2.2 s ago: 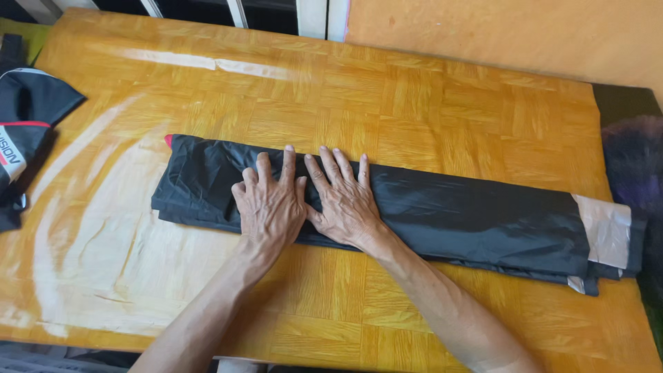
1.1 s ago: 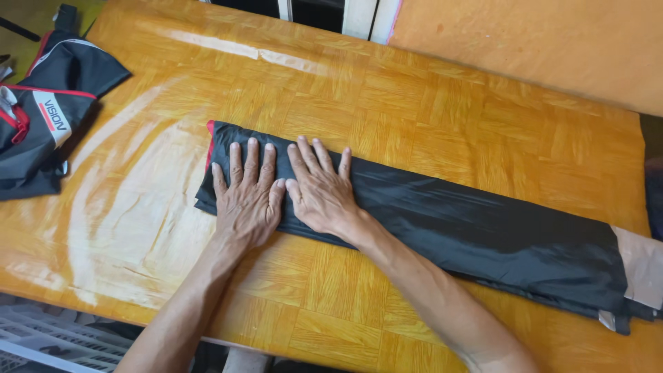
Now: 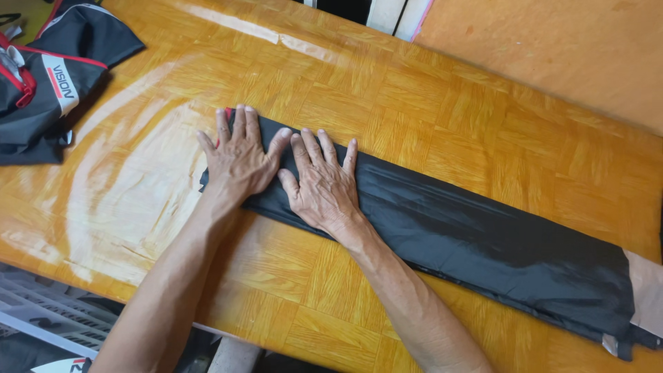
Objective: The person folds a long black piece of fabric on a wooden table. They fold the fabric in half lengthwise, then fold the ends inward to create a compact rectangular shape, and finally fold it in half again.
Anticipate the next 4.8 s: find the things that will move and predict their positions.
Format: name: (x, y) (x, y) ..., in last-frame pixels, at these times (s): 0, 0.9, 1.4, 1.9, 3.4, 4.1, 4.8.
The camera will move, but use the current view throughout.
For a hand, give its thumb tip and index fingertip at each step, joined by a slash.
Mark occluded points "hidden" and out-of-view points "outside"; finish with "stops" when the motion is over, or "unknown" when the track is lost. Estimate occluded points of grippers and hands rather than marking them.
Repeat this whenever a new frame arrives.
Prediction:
long black fabric: (423, 220) (417, 218) (419, 220) (421, 222) (428, 222) (436, 224) (422, 222)
left hand: (289, 132)/(251, 110) (252, 119)/(219, 79) (243, 115)/(236, 106) (314, 145)/(307, 129) (321, 175)/(292, 118) (319, 211)/(326, 137) (318, 213)/(324, 141)
right hand: (283, 176)/(294, 136) (248, 218)/(268, 150) (246, 222)/(263, 152) (245, 223)/(269, 158) (319, 239)/(355, 152) (322, 238)/(358, 154) (430, 271)/(455, 194)

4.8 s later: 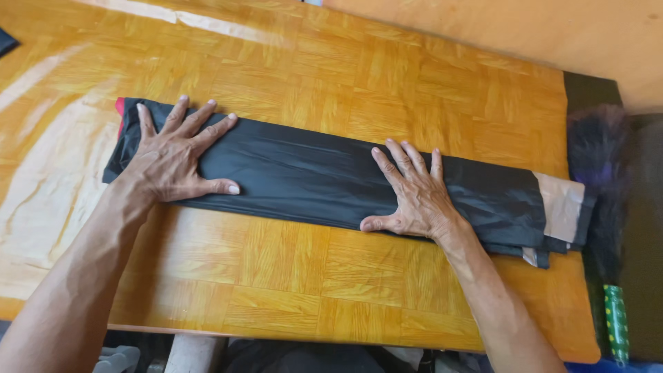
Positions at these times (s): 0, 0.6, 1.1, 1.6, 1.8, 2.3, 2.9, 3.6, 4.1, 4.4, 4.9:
long black fabric: (347, 182) (333, 178) (348, 180) (358, 178) (361, 177) (350, 175) (342, 173) (349, 174) (331, 177) stops
left hand: (241, 192)/(235, 118) (385, 203)/(390, 147) (389, 212)/(396, 152) (476, 235)/(486, 187) (480, 237)/(490, 189) (477, 238)/(492, 195) (478, 237)/(491, 196) (468, 240)/(490, 195) (410, 204)/(395, 155) (387, 205)/(373, 153) (388, 204)/(373, 151)
right hand: (362, 229)/(375, 150) (366, 229)/(391, 148) (475, 200)/(516, 164) (483, 199)/(522, 172) (493, 199)/(531, 174) (538, 181)/(573, 169) (524, 192)/(568, 177) (453, 193)/(485, 155) (449, 189)/(472, 158) (439, 184)/(471, 158) (389, 186)/(423, 143)

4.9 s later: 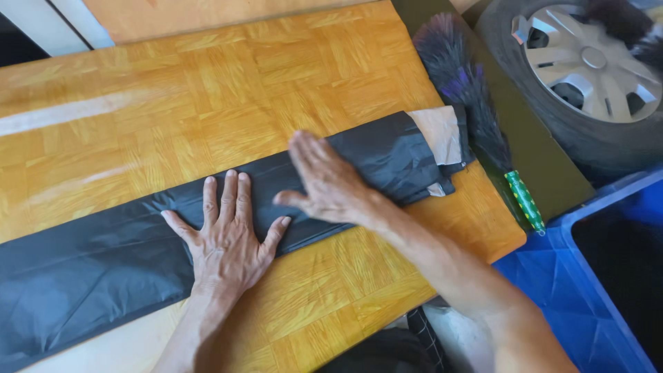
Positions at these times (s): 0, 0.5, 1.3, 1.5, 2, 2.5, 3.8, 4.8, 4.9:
long black fabric: (212, 228) (219, 231) (220, 228) (226, 223) (236, 223) (236, 223) (243, 222) (232, 225) (232, 226)
left hand: (285, 218)/(243, 175) (293, 224)/(244, 176) (294, 222)/(245, 175) (292, 217)/(242, 173) (210, 220)/(148, 196) (172, 250)/(115, 214) (73, 267)/(12, 246) (55, 278)/outside (55, 281)/outside
right hand: (277, 200)/(290, 138) (299, 196)/(307, 130) (288, 185)/(289, 145) (283, 191)/(284, 148) (280, 194)/(283, 151) (258, 231)/(268, 158) (141, 328)/(100, 228) stops

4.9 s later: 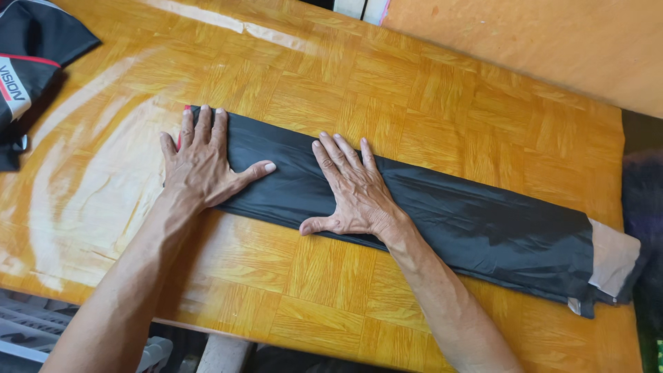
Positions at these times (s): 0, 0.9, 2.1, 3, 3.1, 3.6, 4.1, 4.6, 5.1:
long black fabric: (402, 207) (385, 204) (397, 207) (399, 203) (392, 205) (412, 204) (413, 201) (392, 197) (381, 198)
left hand: (273, 162)/(221, 108) (276, 189)/(231, 106) (365, 202)/(359, 150) unknown
right hand: (298, 235)/(314, 144) (383, 256)/(392, 175) (447, 263)/(474, 189) (450, 265)/(479, 188) (451, 264)/(481, 188) (595, 235)/(559, 174) (660, 276)/outside (622, 313)/(593, 293) (534, 245)/(556, 244)

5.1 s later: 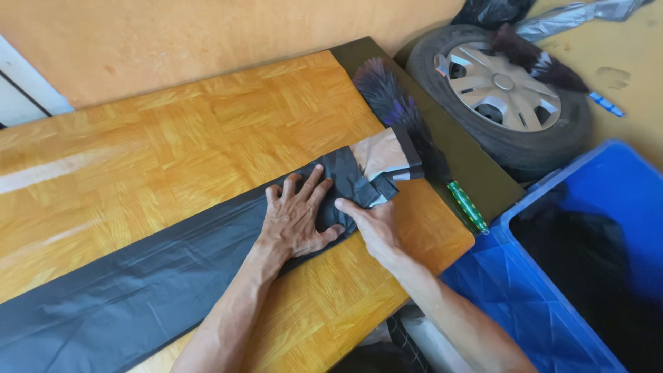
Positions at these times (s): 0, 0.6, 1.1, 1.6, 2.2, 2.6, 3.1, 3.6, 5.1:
long black fabric: (186, 271) (188, 272) (183, 276) (172, 279) (187, 273) (196, 266) (199, 260) (195, 263) (194, 268)
left hand: (338, 233)/(329, 183) (340, 233)/(325, 187) (333, 222)/(317, 180) (260, 149)/(282, 168) (327, 222)/(337, 186) (365, 193)/(350, 182) (361, 195)/(350, 174) (348, 171)/(337, 144) (375, 238)/(378, 216)
right hand: (331, 200)/(347, 184) (339, 199)/(356, 180) (347, 209)/(350, 202) (323, 222)/(301, 199) (391, 166)/(392, 163) (377, 169)/(389, 162) (369, 189)/(357, 160) (362, 178)/(357, 153) (342, 173)/(342, 153)

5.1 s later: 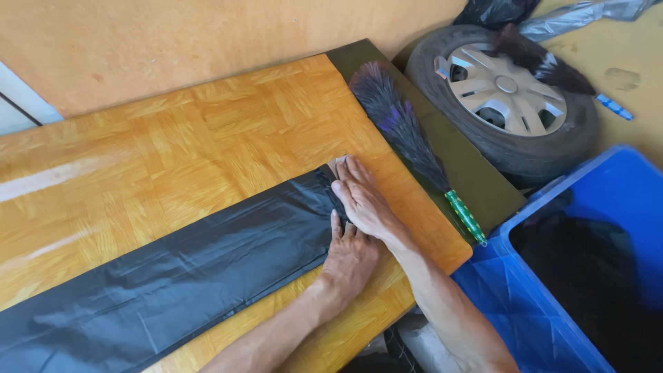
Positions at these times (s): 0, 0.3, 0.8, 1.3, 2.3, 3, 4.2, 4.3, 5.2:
long black fabric: (181, 282) (183, 281) (185, 274) (177, 282) (178, 282) (174, 284) (141, 312) (133, 314) (116, 322)
left hand: (369, 251)/(372, 228) (373, 252)/(377, 227) (353, 245)/(360, 245) (326, 199)/(328, 179) (333, 205)/(329, 182) (328, 204)/(324, 184) (304, 241)/(297, 219) (301, 244)/(294, 230) (244, 224)/(229, 216)
right hand: (334, 184)/(336, 162) (332, 194)/(336, 163) (331, 203)/(326, 169) (329, 206)/(333, 165) (326, 216)/(339, 172) (352, 203)/(359, 183) (305, 233)/(294, 213) (289, 237)/(276, 220) (257, 262)/(256, 213)

